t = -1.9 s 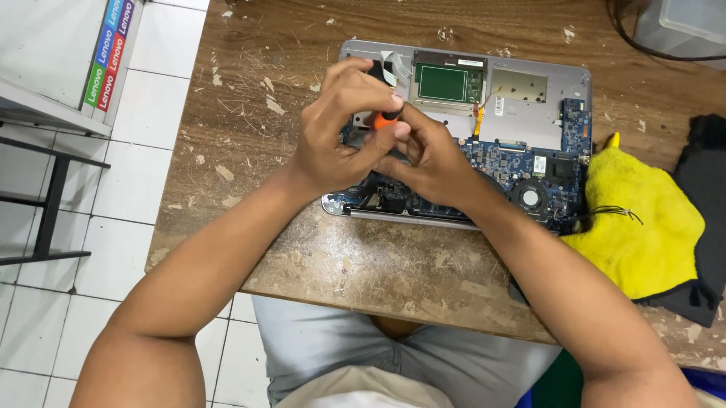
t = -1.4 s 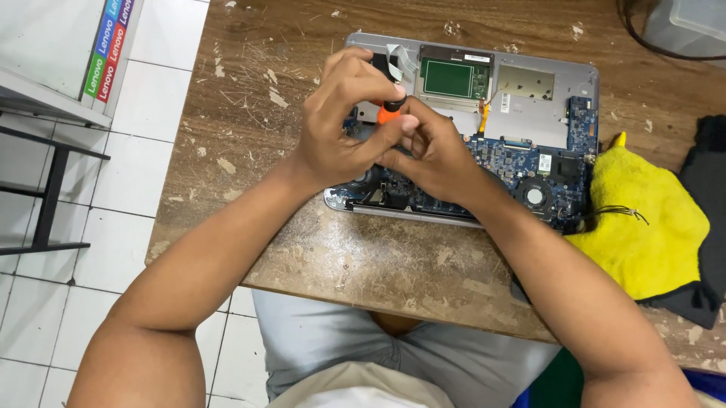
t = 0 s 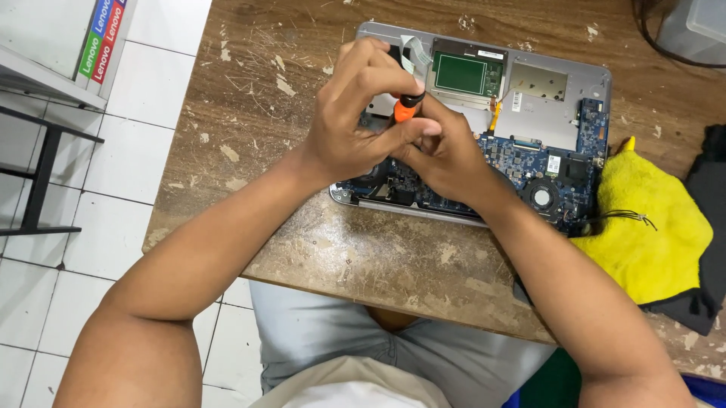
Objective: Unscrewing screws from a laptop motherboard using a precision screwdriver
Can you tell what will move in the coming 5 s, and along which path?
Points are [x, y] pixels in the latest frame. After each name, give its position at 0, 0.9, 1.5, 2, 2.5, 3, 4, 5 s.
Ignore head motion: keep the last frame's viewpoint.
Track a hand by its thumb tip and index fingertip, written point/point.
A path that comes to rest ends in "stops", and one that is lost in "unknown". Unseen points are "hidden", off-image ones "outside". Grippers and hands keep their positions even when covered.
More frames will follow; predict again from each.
left hand: [435, 129]/[416, 88] [436, 132]/[408, 91] [392, 94]/[406, 76] [388, 95]/[406, 78] [392, 95]/[416, 74] [389, 98]/[411, 76] [395, 99]/[410, 88] [384, 113]/[413, 88]
right hand: [384, 142]/[388, 121] [382, 142]/[387, 128] [396, 132]/[381, 130] [395, 135]/[373, 123] [395, 133]/[382, 137] [394, 137]/[380, 137] [383, 153]/[372, 112] [385, 151]/[372, 116]

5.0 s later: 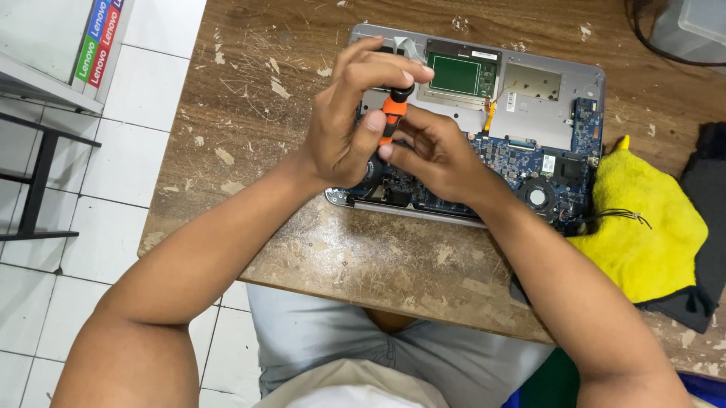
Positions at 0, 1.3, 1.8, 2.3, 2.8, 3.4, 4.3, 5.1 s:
orange and black precision screwdriver: [392, 112] [392, 110] [392, 111] [393, 111] [393, 110] [393, 108] [397, 105] [369, 98]
left hand: [377, 115]/[406, 90] [380, 114]/[406, 84] [379, 114]/[407, 85] [378, 115]/[407, 84] [379, 112]/[410, 83] [379, 110]/[408, 80] [387, 113]/[410, 80] [355, 82]/[358, 55]
right hand: [380, 152]/[366, 118] [378, 153]/[370, 112] [380, 150]/[371, 121] [377, 152]/[375, 115] [380, 147]/[385, 115] [385, 146]/[370, 130] [389, 140]/[374, 118] [377, 153]/[378, 119]

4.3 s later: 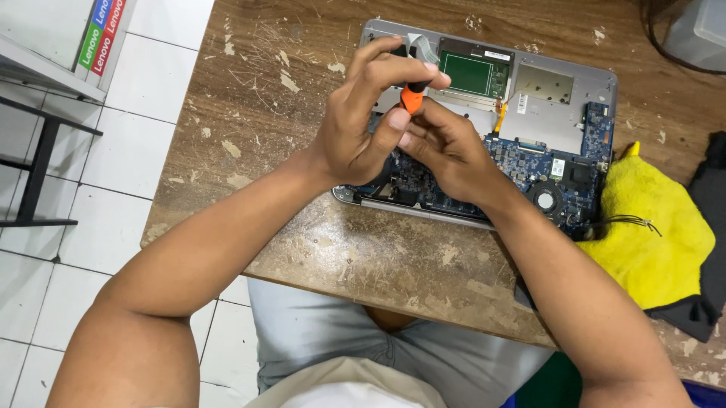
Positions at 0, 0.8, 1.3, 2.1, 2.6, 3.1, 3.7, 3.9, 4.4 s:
orange and black precision screwdriver: [411, 103] [383, 95] [383, 100] [396, 127] [370, 135] [363, 142] [354, 147] [355, 150] [362, 160]
left hand: [402, 111]/[426, 78] [372, 77]/[377, 51] [379, 94]/[385, 67] [392, 107]/[407, 91] [366, 137]/[382, 124] [352, 152]/[367, 137] [339, 153]/[345, 148] [350, 158]/[356, 150] [371, 171]/[361, 167]
right hand: [400, 138]/[386, 116] [386, 151]/[389, 117] [545, 64]/[541, 50] [380, 167]/[388, 151] [371, 166]/[372, 165] [373, 169]/[377, 178] [371, 172]/[375, 181] [358, 170]/[368, 177] [372, 174]/[372, 182]

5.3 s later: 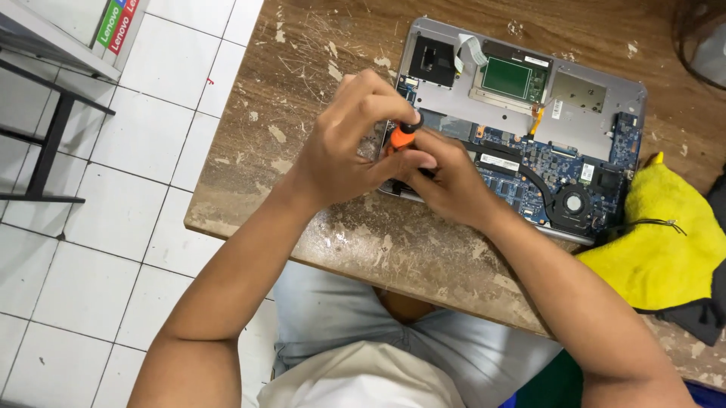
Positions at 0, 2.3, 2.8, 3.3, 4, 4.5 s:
left hand: [429, 161]/[413, 121] [413, 142]/[405, 123] [402, 144]/[410, 119] [401, 144]/[414, 117] [405, 146]/[420, 113] [438, 154]/[416, 122]

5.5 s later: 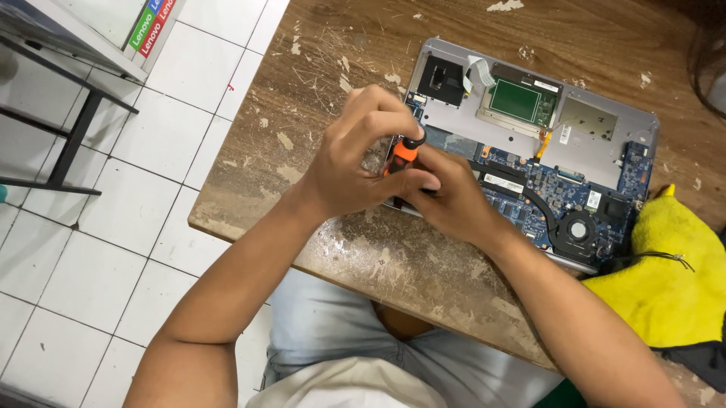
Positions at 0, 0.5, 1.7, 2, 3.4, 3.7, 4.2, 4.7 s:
left hand: [433, 180]/[421, 135] [425, 178]/[420, 137] [400, 172]/[422, 134] [402, 174]/[422, 134] [399, 178]/[417, 144] [400, 177]/[417, 144] [398, 180]/[414, 145] [429, 175]/[406, 135]
right hand: [394, 179]/[394, 174] [396, 182]/[393, 162] [393, 182]/[393, 182] [383, 186]/[389, 163] [392, 183]/[387, 176] [389, 185]/[390, 165] [391, 184]/[380, 171] [390, 185]/[392, 176]

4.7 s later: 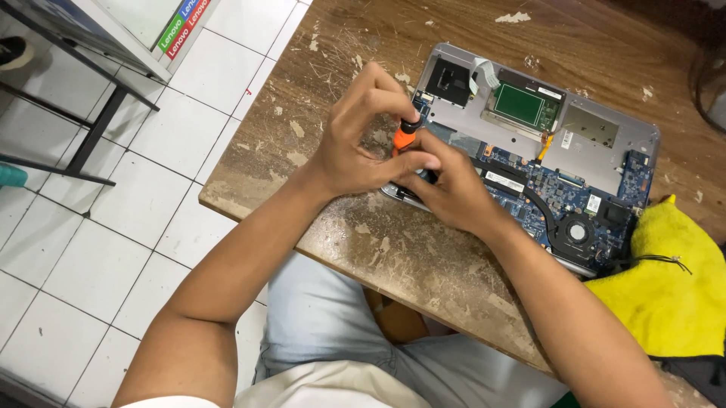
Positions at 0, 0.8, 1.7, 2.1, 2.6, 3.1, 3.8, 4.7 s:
left hand: [432, 157]/[412, 118] [415, 136]/[419, 124] [412, 151]/[418, 134] [408, 144]/[418, 131] [398, 137]/[416, 120] [394, 140]/[412, 123] [422, 156]/[409, 129] [421, 156]/[407, 130]
right hand: [395, 174]/[397, 165] [399, 168]/[391, 151] unknown

